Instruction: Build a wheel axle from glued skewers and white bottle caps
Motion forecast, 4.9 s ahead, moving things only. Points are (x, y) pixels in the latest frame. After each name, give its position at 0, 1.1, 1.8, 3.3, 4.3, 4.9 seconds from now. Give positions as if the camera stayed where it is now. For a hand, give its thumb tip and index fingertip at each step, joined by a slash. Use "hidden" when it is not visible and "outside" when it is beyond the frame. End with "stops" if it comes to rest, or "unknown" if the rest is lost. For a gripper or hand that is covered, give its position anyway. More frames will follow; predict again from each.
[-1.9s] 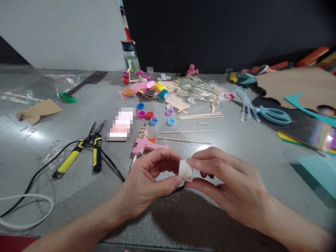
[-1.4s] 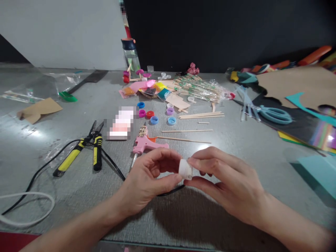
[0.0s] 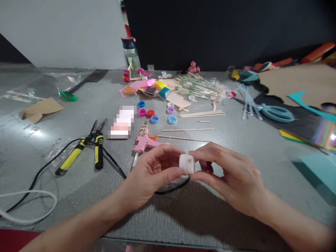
joined pair of white bottle caps: (187, 164) (186, 161) (186, 165) (173, 157) (171, 163) (165, 163)
left hand: (187, 170)/(187, 156) (187, 163)/(187, 160) (185, 165)/(185, 168) (171, 164)/(170, 157) (178, 162)/(176, 162) (166, 113)/(164, 110)
right hand: (192, 174)/(189, 160) (197, 168)/(190, 151) (194, 173)/(185, 159) (197, 150)/(199, 156) (203, 139)/(207, 143) (193, 106)/(195, 101)

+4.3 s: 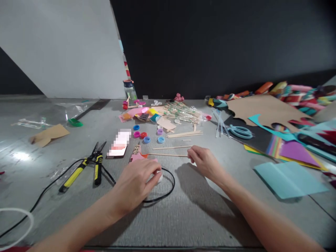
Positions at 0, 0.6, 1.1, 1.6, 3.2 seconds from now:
white bottle cap: (160, 128) hidden hidden hidden (123, 153)
white bottle cap: (178, 122) hidden hidden (183, 146) hidden
pink hot glue gun: (137, 156) (137, 156) (137, 156) (137, 156) (164, 137)
left hand: (161, 173)/(160, 173) (156, 136)/(155, 133) (162, 127)/(160, 124) (166, 129)/(164, 125) (125, 158)/(125, 146)
right hand: (184, 155)/(188, 159) (179, 128)/(181, 125) (174, 123)/(176, 119) (181, 149)/(181, 145) (168, 139)/(168, 141)

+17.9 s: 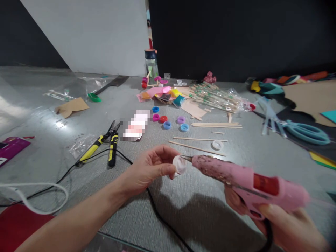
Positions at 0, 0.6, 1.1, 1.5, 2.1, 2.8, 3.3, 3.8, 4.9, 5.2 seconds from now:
white bottle cap: (180, 165) (175, 159) (106, 121) (37, 126) (168, 140) (197, 168) (201, 172) (203, 178) stops
white bottle cap: (217, 145) (217, 145) (217, 145) (217, 145) (217, 145) (208, 167) (215, 177) (211, 180) (209, 183) (208, 182)
pink hot glue gun: (249, 184) (224, 182) (203, 180) (139, 149) (149, 147) stops
left hand: (181, 168)/(181, 160) (176, 162)/(178, 154) (105, 128)/(106, 117) (31, 133)/(32, 116) (170, 145)/(168, 132) (200, 177)/(198, 158) (205, 183)/(203, 163) (206, 189)/(208, 171) (204, 192)/(207, 176) (203, 190)/(205, 175)

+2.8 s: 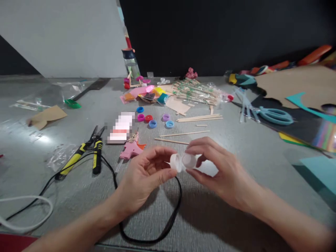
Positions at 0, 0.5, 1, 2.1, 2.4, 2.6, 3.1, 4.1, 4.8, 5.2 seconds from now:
white bottle cap: (176, 163) (181, 166) (184, 171) (183, 174) (183, 173) (182, 171) (182, 168) (182, 165) (183, 161) (183, 163)
white bottle cap: (189, 160) (193, 169) (190, 173) (190, 175) (189, 175) (188, 172) (187, 169) (187, 166) (189, 161) (189, 163)
left hand: (179, 171)/(177, 154) (184, 176)/(182, 158) (187, 182)/(187, 164) (185, 185)/(186, 169) (185, 183)/(185, 168) (185, 180)/(185, 167) (183, 176)/(183, 163) (181, 173)/(184, 161) (183, 171)/(185, 157) (185, 172)/(188, 159)
right hand: (191, 164)/(186, 155) (193, 177)/(190, 165) (190, 180)/(190, 167) (189, 184)/(192, 175) (187, 183)/(190, 175) (187, 182)/(189, 172) (187, 177)/(188, 170) (185, 173)/(187, 167) (191, 168)/(188, 161) (188, 171)/(188, 165)

